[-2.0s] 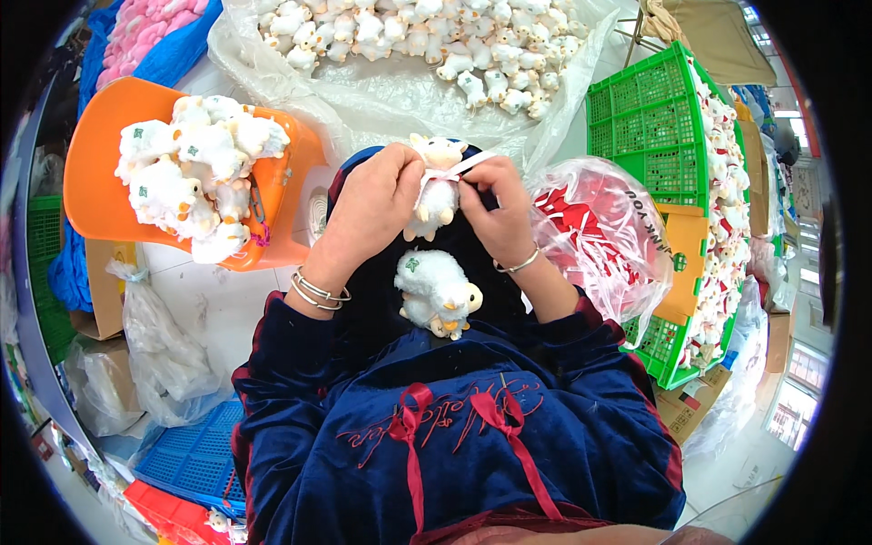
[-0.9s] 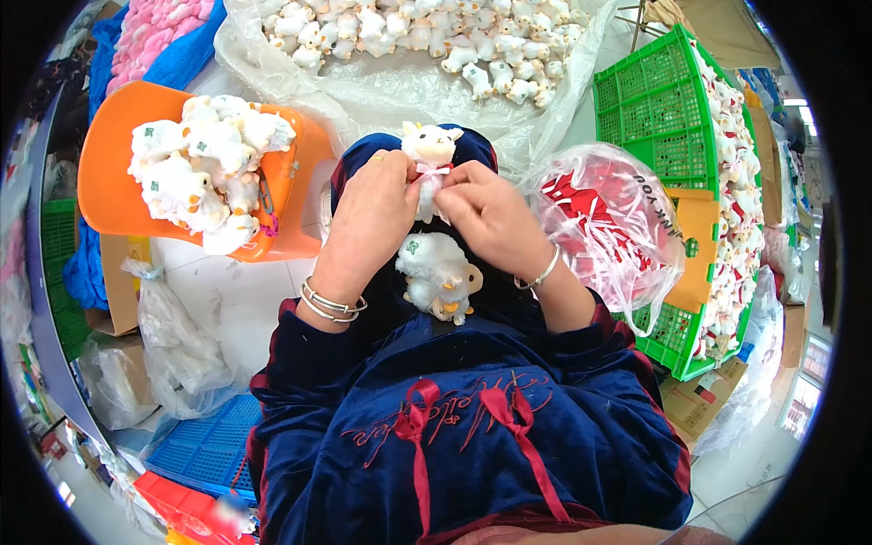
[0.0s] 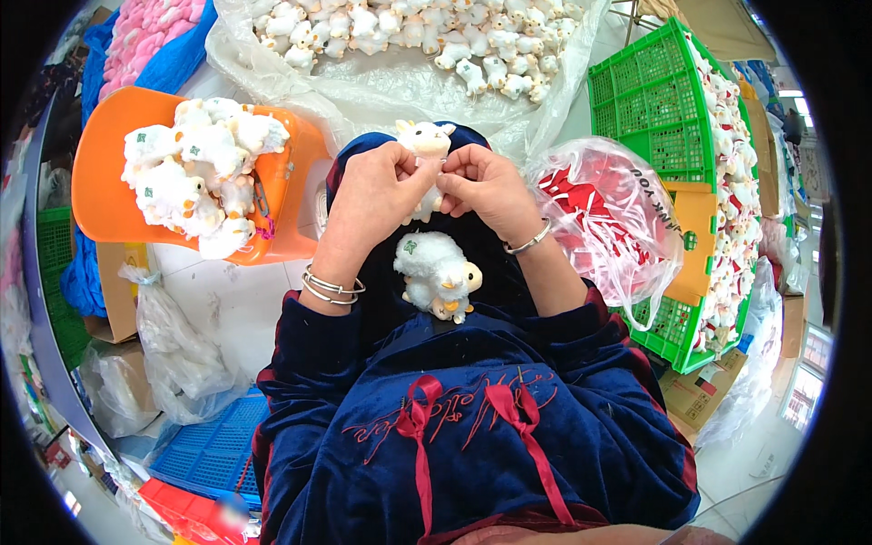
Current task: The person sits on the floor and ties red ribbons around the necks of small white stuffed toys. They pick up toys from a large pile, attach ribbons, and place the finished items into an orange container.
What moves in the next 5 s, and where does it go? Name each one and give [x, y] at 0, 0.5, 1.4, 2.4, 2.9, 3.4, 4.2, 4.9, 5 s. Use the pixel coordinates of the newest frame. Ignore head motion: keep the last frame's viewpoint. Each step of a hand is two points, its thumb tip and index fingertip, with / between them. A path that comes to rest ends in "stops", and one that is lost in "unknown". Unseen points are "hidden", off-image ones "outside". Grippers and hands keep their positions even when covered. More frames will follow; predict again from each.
left hand: [430, 166]/[411, 176] [428, 174]/[412, 174] [415, 165]/[409, 178] [421, 186]/[411, 181] [388, 190]/[386, 187] [396, 156]/[396, 158] [408, 159]/[400, 169] [409, 165]/[402, 171] [408, 168]/[405, 175]
right hand: [438, 178]/[440, 172] [435, 179]/[440, 170] [439, 184]/[441, 170] [436, 170]/[439, 184] [439, 167]/[437, 179] [439, 169]/[434, 154] [443, 159]/[439, 173] stops

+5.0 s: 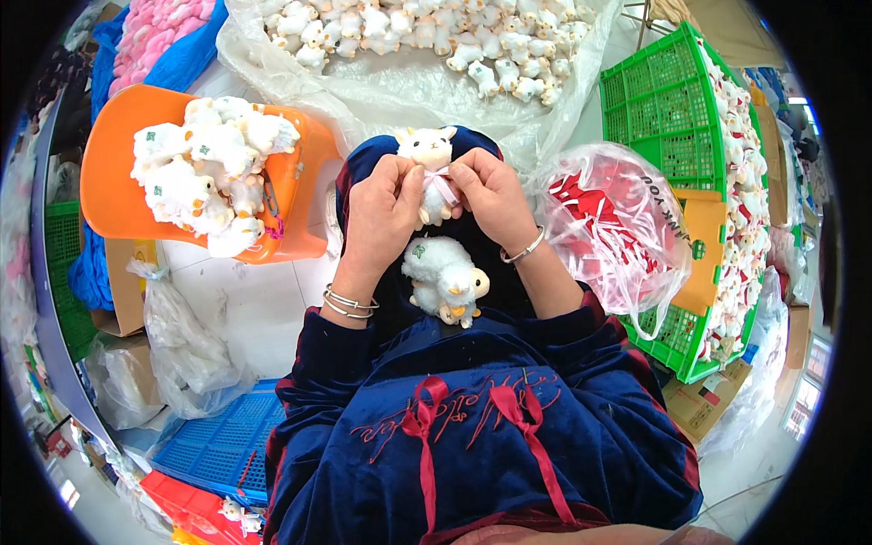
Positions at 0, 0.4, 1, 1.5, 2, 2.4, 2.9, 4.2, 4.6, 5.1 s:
white plush sheep toy: [432, 174] [431, 174] [431, 174] [427, 169] [432, 174] [435, 176] [438, 185] [450, 169] [450, 165] [671, 128]
red cape with white ribbon: [435, 176] [438, 175] [432, 174] [428, 163] [428, 160] [428, 163] [433, 172] [444, 161] [446, 166] [674, 118]
left hand: [418, 171]/[415, 178] [420, 163]/[418, 176] [410, 170]/[415, 178] [425, 197]/[403, 163] [431, 207]/[405, 165] [430, 217]/[413, 169] [435, 221]/[411, 180] [440, 206]/[424, 170] [439, 203]/[434, 175] [436, 208]/[437, 179]
right hand: [452, 166]/[446, 179] [449, 163]/[440, 178] [451, 163]/[445, 177] [432, 206]/[451, 165] [441, 199]/[454, 159] [441, 220]/[454, 165] [430, 241]/[463, 191] [453, 213]/[468, 181] [460, 200]/[466, 167] [644, 148]/[668, 139]

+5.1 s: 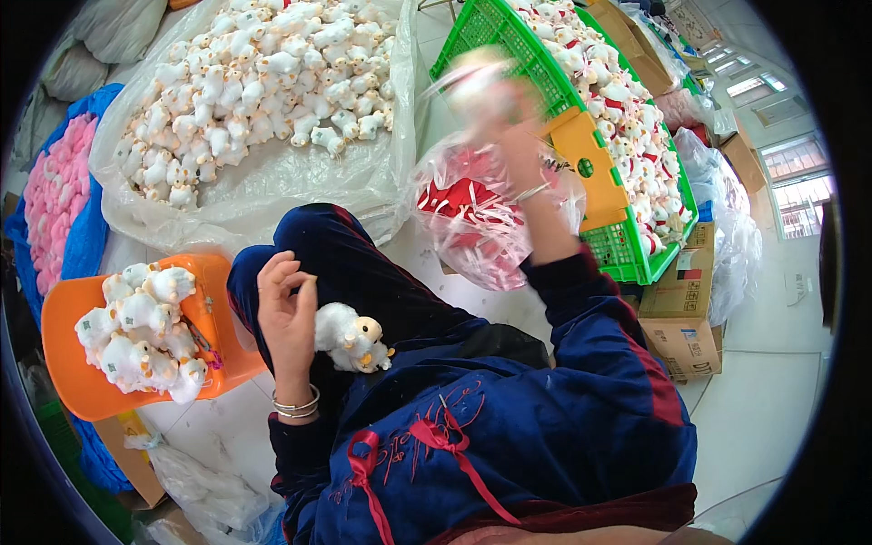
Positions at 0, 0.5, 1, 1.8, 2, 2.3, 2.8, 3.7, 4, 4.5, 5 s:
white plush sheep toy: [346, 332] [346, 332] [346, 332] [346, 332] [346, 332] [346, 332] [340, 332] [323, 282] [320, 284] [305, 279] [273, 282]
red cape with white ribbon: hidden hidden hidden [471, 181] [432, 183] [306, 258] [274, 265] [278, 265] [280, 263] [287, 251] [291, 235]
left hand: [310, 285]/[296, 262] [294, 290]/[297, 281] unknown
right hand: [463, 122]/[484, 98] [466, 210]/[474, 200] [459, 202]/[458, 191] [468, 168]/[470, 172] [451, 158]/[446, 164] [344, 300]/[339, 295] [363, 356]/[338, 311] [323, 286]/[328, 269] [322, 297]/[326, 272] [327, 237]/[308, 251] [296, 264]/[290, 262]

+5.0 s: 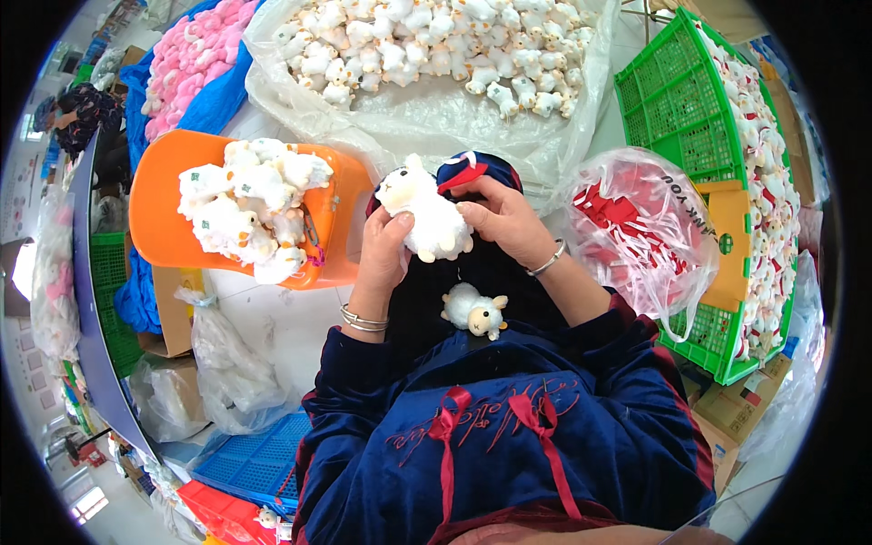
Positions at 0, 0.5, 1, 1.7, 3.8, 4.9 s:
white plush sheep toy: [425, 211] [430, 204] [432, 208] [430, 209] [448, 216] [451, 218]
red cape with white ribbon: [463, 176] [455, 188] [448, 190] [443, 202] [441, 189] [439, 201]
left hand: [407, 214]/[417, 187] [422, 195]/[421, 194] [408, 219]/[416, 230] [413, 227]/[409, 230] [414, 178]/[440, 195] [448, 201]/[443, 196]
right hand: [458, 205]/[450, 199] [438, 211]/[451, 197] [436, 221]/[448, 193] [431, 222]/[438, 194] [453, 196]/[455, 191] [454, 188]/[445, 180]

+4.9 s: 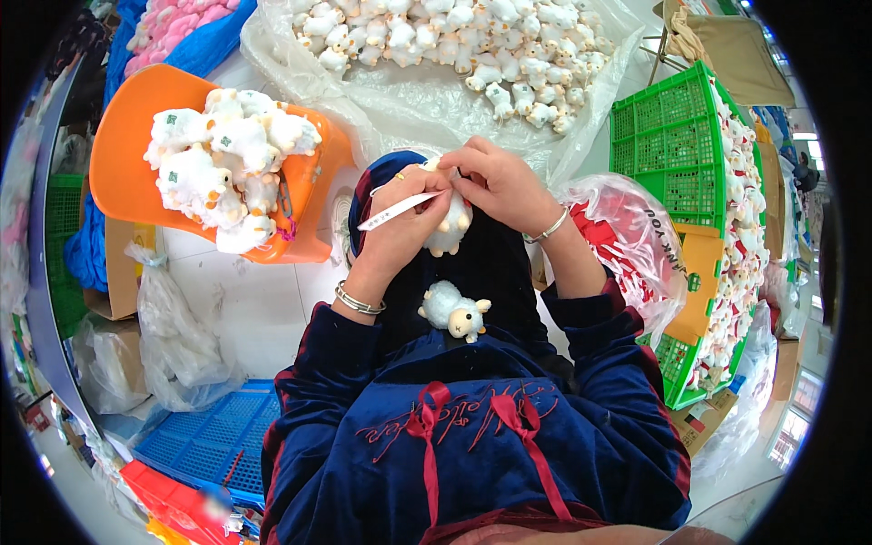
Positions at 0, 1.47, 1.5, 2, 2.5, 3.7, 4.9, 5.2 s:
left hand: [449, 195]/[445, 188] [442, 186]/[439, 177] [441, 186]/[437, 178] [439, 185]/[431, 179] [447, 192]/[441, 185] [426, 209]/[422, 203] [441, 199]/[439, 198] [446, 196]/[447, 189]
right hand: [458, 182]/[450, 172] [456, 206]/[453, 200] [456, 205]/[452, 199] [461, 190]/[460, 190] [441, 187]/[440, 180] [439, 193]/[451, 188] [448, 190]/[450, 196] [454, 186]/[455, 194]

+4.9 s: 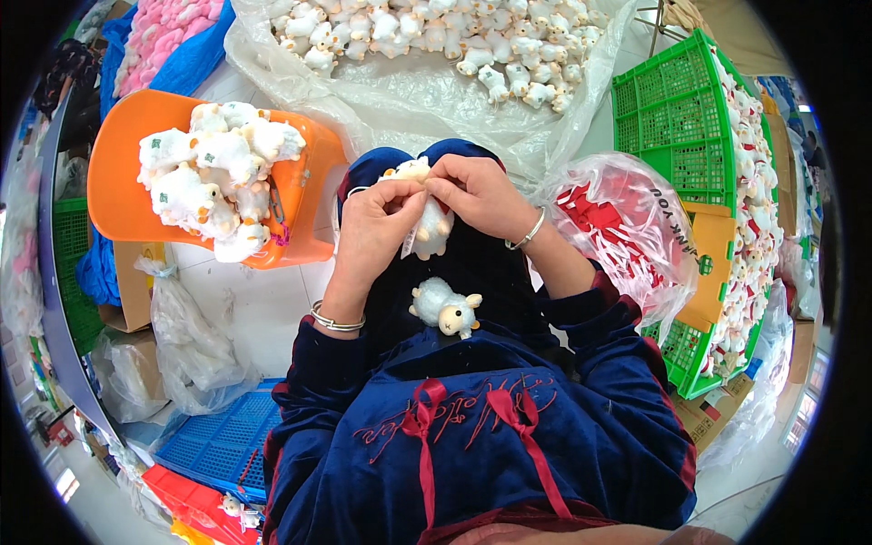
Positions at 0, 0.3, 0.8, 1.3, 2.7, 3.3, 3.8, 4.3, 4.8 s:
red cape with white ribbon: [424, 195] [435, 191] [442, 194] [445, 194] [441, 193] [435, 193] stops
right hand: [429, 186]/[434, 191] [435, 181]/[439, 188] [449, 187]/[458, 199] [454, 195]/[464, 204] [440, 182]/[437, 182] [442, 197]/[443, 189] stops

